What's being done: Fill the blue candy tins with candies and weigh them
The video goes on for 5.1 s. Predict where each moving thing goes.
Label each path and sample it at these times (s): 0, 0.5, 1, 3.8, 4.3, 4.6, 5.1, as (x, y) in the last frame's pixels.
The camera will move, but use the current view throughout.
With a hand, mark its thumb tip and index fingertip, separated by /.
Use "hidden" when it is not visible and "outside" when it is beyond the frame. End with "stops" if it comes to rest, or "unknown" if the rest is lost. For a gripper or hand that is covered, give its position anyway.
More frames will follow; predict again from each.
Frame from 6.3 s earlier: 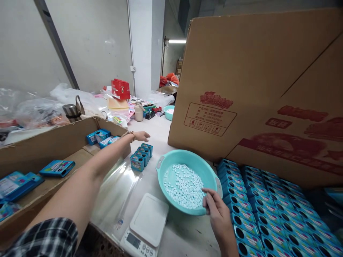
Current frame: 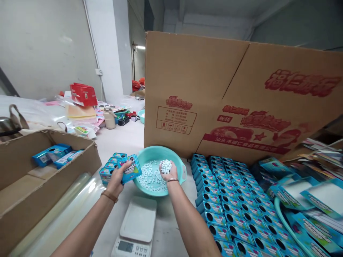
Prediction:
blue candy tin: (132, 165) (155, 164) (156, 163) (160, 156) (150, 154) (151, 158) (152, 163)
blue candy tin: (129, 169) (155, 171) (155, 170) (161, 164) (151, 161) (151, 164) (151, 169)
handful of pale blue candies: (166, 166) (166, 161) (162, 163) hidden hidden (151, 171) (164, 158)
left hand: (133, 163)/(130, 160) (158, 174)/(155, 160) (159, 172)/(155, 158) (170, 169)/(152, 155) (157, 165)/(142, 152) unknown
right hand: (169, 159)/(166, 161) (170, 152)/(168, 153) (164, 150)/(163, 152) unknown

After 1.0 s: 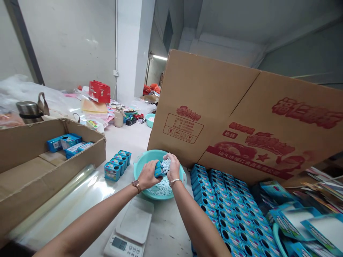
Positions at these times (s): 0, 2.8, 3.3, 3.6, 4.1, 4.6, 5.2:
blue candy tin: (159, 166) (166, 159) (157, 155) (156, 159) (156, 165) (157, 165) (159, 163)
blue candy tin: (158, 173) (166, 167) (157, 162) (156, 166) (154, 171) (155, 170) (157, 170)
handful of pale blue candies: (166, 166) hidden hidden (153, 173) (167, 162) (164, 161) (164, 164)
left hand: (161, 175)/(159, 161) (174, 173)/(158, 157) (162, 167)/(149, 153) unknown

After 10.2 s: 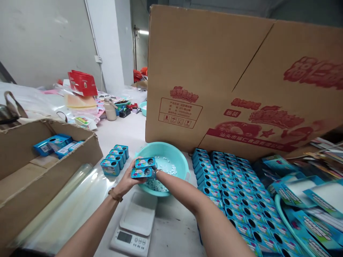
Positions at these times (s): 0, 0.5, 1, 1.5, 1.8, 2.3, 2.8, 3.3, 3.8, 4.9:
blue candy tin: (145, 163) (141, 159) (139, 157) (139, 167) (131, 202) (142, 208) (142, 208) (142, 208) (145, 205) (142, 209)
blue candy tin: (143, 173) (142, 169) (140, 168) (137, 181) (125, 219) (109, 227) (104, 213) (100, 214) stops
handful of pale blue candies: hidden hidden (155, 179) (176, 167) (176, 168) (178, 168) (175, 169) (173, 168) (154, 192) (192, 193)
left hand: (146, 179)/(143, 158) (146, 173)/(138, 157) (144, 171)/(137, 157) (139, 191)/(136, 165) (125, 234)/(129, 196) (110, 241)/(119, 207) (112, 217)/(106, 202) (130, 226)/(120, 198) (150, 211)/(150, 197) (100, 219)/(101, 207)

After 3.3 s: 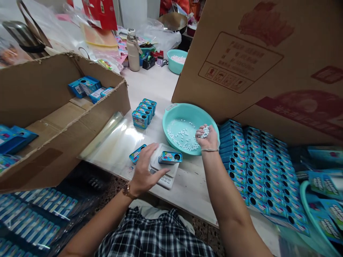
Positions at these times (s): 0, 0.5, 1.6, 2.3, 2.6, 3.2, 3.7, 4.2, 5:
blue candy tin: (170, 157) (175, 156) (174, 158) (174, 158) (174, 158) (174, 158) (171, 158) (190, 143) (200, 132)
handful of pale blue candies: (204, 132) (188, 148) (226, 157) (224, 158) (217, 157) (216, 146) (208, 144) (200, 142) (200, 137)
left hand: (167, 168)/(159, 145) (181, 161)/(182, 151) (141, 157)/(140, 149) (171, 157)/(172, 155) (177, 152)/(177, 152) (161, 149)/(159, 134) (170, 167)/(167, 147) (191, 149)/(192, 138) (200, 137)/(206, 118)
right hand: (209, 126)/(207, 126) (197, 135)/(193, 140) (230, 149)/(230, 153) (226, 150)/(228, 154) (218, 149)/(220, 152) (219, 140)/(221, 141) unknown

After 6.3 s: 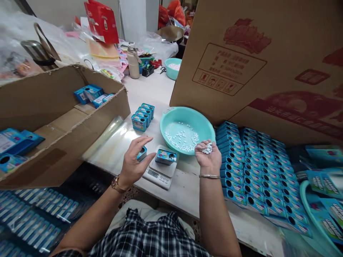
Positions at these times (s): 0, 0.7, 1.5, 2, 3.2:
blue candy tin: (166, 157) (166, 157) (170, 158) (136, 127) (136, 127)
blue candy tin: (141, 153) (141, 153) (141, 153) (141, 153) (169, 159)
left hand: (154, 154)/(152, 139) (154, 156)/(158, 148) (168, 162)/(174, 148) (137, 130)/(143, 119) (166, 161)/(172, 148)

